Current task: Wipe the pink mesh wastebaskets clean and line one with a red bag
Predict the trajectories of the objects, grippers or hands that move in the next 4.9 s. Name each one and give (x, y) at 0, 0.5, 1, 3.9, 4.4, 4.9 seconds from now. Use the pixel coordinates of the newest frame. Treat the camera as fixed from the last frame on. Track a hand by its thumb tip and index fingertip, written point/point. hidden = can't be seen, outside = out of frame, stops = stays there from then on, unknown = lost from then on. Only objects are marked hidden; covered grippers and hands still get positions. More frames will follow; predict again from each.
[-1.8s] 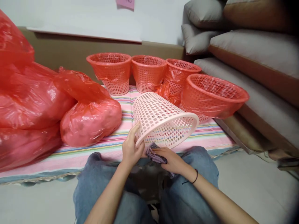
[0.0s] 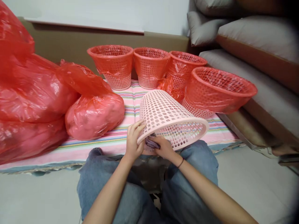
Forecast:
unlined pink mesh wastebasket: (168, 121) (170, 121) (170, 118) (168, 129) (167, 127) (164, 122)
gray and purple cleaning cloth: (152, 142) (159, 127) (152, 119) (162, 139) stops
left hand: (145, 135)/(148, 124) (150, 136)/(151, 124) (147, 133)/(149, 121) (146, 152)/(129, 137) (147, 155)/(130, 141) (142, 154)/(133, 145)
right hand: (157, 149)/(148, 138) (160, 131)/(153, 122) (147, 121)/(147, 117) unknown

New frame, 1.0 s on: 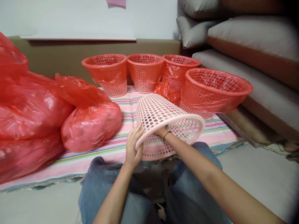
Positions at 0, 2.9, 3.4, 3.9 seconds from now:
unlined pink mesh wastebasket: (166, 124) (165, 136) (164, 133) (162, 128)
gray and purple cleaning cloth: (150, 124) (161, 145) stops
left hand: (144, 142)/(145, 130) (144, 162)/(125, 147) (145, 165)/(127, 151) (141, 164)/(131, 154)

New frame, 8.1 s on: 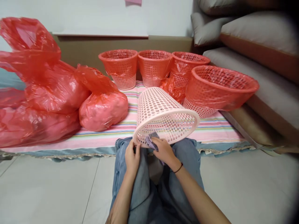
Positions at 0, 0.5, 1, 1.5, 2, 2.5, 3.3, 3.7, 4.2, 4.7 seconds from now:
unlined pink mesh wastebasket: (163, 118) (175, 137) (205, 178) (178, 149) (172, 143) (179, 141) (176, 141) (182, 143) (185, 139) (177, 132)
gray and purple cleaning cloth: (154, 142) (194, 166) (192, 160) (155, 131) (160, 155) (157, 130) (166, 195) (167, 133) (164, 140) (164, 164)
left hand: (139, 144)/(138, 141) (139, 131)/(139, 130) (152, 139)/(150, 135) (146, 162)/(138, 148) (140, 161)/(132, 151) (143, 146)/(143, 131) (140, 138)/(145, 126) (151, 145)/(152, 126) (153, 158)/(144, 150) (142, 144)/(130, 131)
right hand: (156, 150)/(149, 138) (200, 161)/(193, 143) (182, 151)/(179, 128) (155, 141)/(150, 129) (170, 166)/(153, 155) (162, 140)/(154, 130) (188, 214)/(158, 195) (168, 138)/(161, 133) (166, 147)/(158, 137) (178, 171)/(157, 157)

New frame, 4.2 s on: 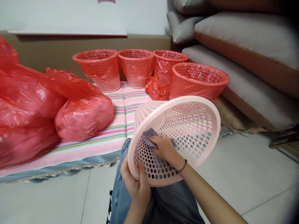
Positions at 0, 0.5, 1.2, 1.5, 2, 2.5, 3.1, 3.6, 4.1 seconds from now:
unlined pink mesh wastebasket: (171, 138) (161, 132) (161, 134) (164, 134) (162, 129) (167, 133) (158, 130) stops
gray and purple cleaning cloth: (153, 140) (151, 167) (143, 118) (145, 123) (150, 111) (150, 134) (148, 112) (139, 120) (146, 113)
left hand: (141, 162)/(131, 155) (127, 150)/(112, 138) (133, 153)/(120, 136) (135, 153)/(126, 136) (135, 148)/(122, 134) (139, 149)/(130, 132) (134, 149)/(119, 136) (134, 150)/(119, 135) (132, 152)/(117, 140)
right hand: (156, 147)/(147, 138) (166, 171)/(144, 161) (136, 123)/(134, 117) (135, 129)/(135, 126) (151, 118)/(150, 110) (138, 130)/(142, 129) (147, 115)/(145, 109) (135, 126)/(132, 124) (145, 114)/(145, 106)

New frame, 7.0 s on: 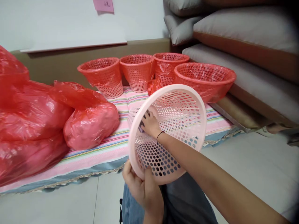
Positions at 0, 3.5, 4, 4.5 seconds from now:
unlined pink mesh wastebasket: (164, 132) (153, 138) (160, 133) (169, 132)
gray and purple cleaning cloth: hidden (242, 159) (234, 137) (227, 117)
left hand: (147, 163)/(132, 159) (126, 151)/(113, 139) (105, 139)/(104, 138) (141, 138)/(139, 134)

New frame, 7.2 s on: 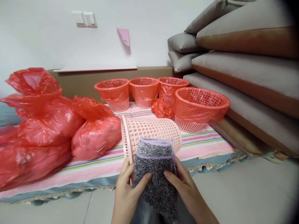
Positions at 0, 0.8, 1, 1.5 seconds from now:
gray and purple cleaning cloth: (156, 174) (157, 167) (192, 146) (153, 144)
left hand: (151, 170)/(147, 161) (140, 165)/(136, 158) (141, 164)/(135, 158) (139, 155)/(130, 145)
right hand: (164, 170)/(160, 153) (162, 189)/(165, 170) (191, 166)/(197, 154) (159, 162)/(153, 147)

